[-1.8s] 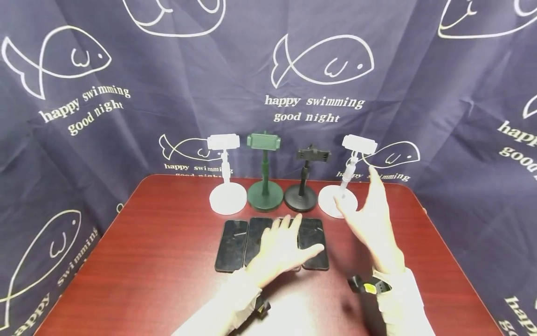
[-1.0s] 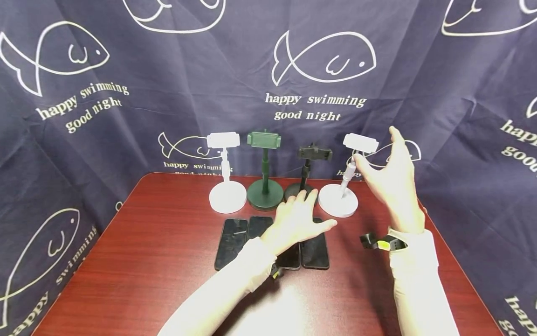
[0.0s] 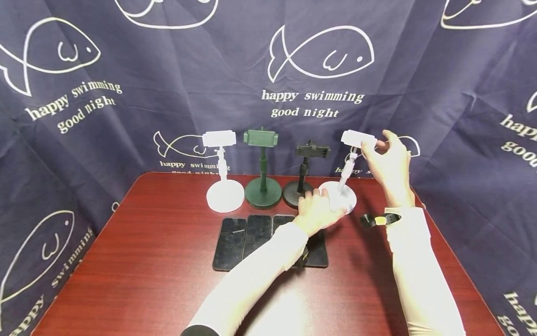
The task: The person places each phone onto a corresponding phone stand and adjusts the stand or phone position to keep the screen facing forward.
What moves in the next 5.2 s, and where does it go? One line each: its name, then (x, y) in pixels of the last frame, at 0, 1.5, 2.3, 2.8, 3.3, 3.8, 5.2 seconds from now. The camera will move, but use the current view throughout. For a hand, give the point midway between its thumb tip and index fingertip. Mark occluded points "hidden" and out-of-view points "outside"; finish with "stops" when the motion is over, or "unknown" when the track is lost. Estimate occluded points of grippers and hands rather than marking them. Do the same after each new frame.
white phone stand: (346, 174) (347, 175) (346, 178) (348, 182) stops
left hand: (340, 202) (337, 220) (337, 224) (341, 226) (341, 230) (341, 231) (342, 234)
right hand: (380, 135) (377, 140) (378, 144) (380, 149) (380, 152) stops

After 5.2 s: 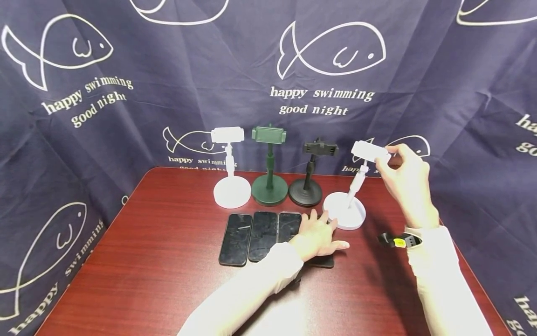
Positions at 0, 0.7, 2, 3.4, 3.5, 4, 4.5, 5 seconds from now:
black smartphone: (323, 260) (323, 260) (323, 260) (323, 260) (323, 260) (324, 235) (326, 233) (330, 239)
left hand: (349, 233) (347, 235) (318, 227) (315, 226) (315, 226) (316, 228) (317, 218) (319, 218)
right hand: (389, 153) (390, 162) (335, 253) (327, 253) (327, 253) (328, 256) (329, 257) (331, 261)

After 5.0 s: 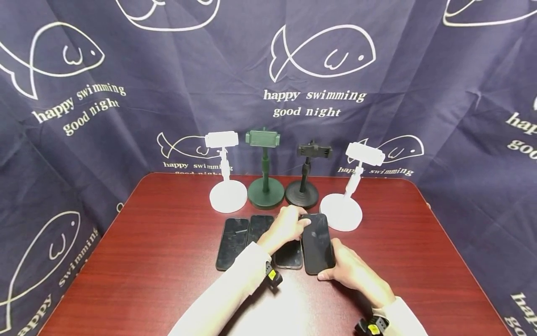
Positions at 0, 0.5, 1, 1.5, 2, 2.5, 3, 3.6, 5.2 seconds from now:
black smartphone: (317, 245) (319, 244) (321, 243) (318, 246) (320, 236) (320, 229) (322, 215) (315, 209) (328, 207)
left hand: (315, 220) (319, 220) (321, 219) (320, 221) (318, 210) (318, 204) (316, 208) (310, 211) (321, 220)
right hand: (328, 263) (331, 258) (331, 244) (329, 244) (328, 245) (329, 239) (331, 227) (325, 216) (339, 211)

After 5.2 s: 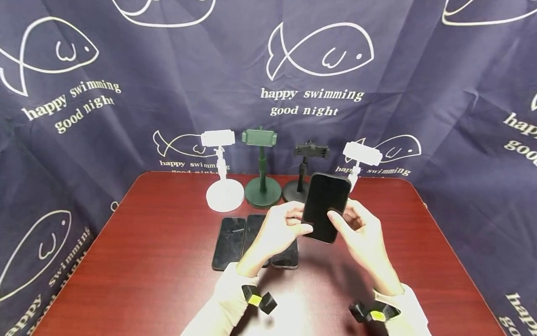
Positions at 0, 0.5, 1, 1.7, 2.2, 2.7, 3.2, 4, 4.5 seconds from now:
black smartphone: (325, 207) (326, 211) (323, 215) (312, 210) (327, 199) (362, 171) (373, 155) (369, 149) (368, 149)
left hand: (317, 221) (318, 222) (317, 214) (307, 212) (322, 192) (341, 156) (357, 134) (357, 149) (357, 147)
right hand: (336, 211) (342, 212) (337, 211) (323, 224) (337, 215) (372, 196) (379, 177) (373, 161) (374, 158)

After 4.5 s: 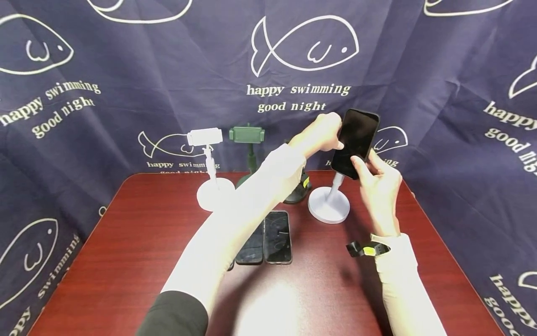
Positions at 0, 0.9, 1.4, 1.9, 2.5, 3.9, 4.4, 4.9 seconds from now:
black smartphone: (355, 144) (358, 145) (366, 147) stops
left hand: (345, 142) (347, 138) (357, 144) (356, 142) stops
right hand: (361, 153) (369, 148) (375, 151) (376, 150) (377, 151) (386, 152) stops

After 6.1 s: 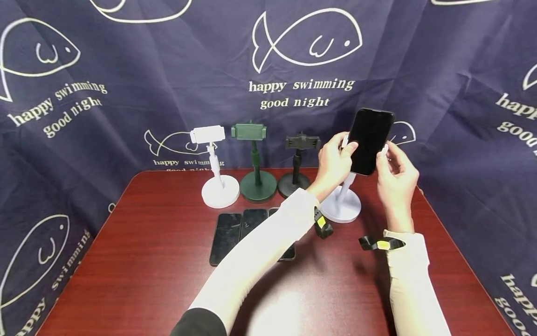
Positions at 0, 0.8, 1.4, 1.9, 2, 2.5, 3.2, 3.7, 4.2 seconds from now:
left hand: (360, 138) (357, 143) (352, 157) (333, 184) (328, 186) (310, 188) (285, 203) (276, 213) (283, 213)
right hand: (388, 148) (371, 163) (365, 169) (355, 183) (353, 187) (327, 196) (307, 207) (300, 228) (291, 246)

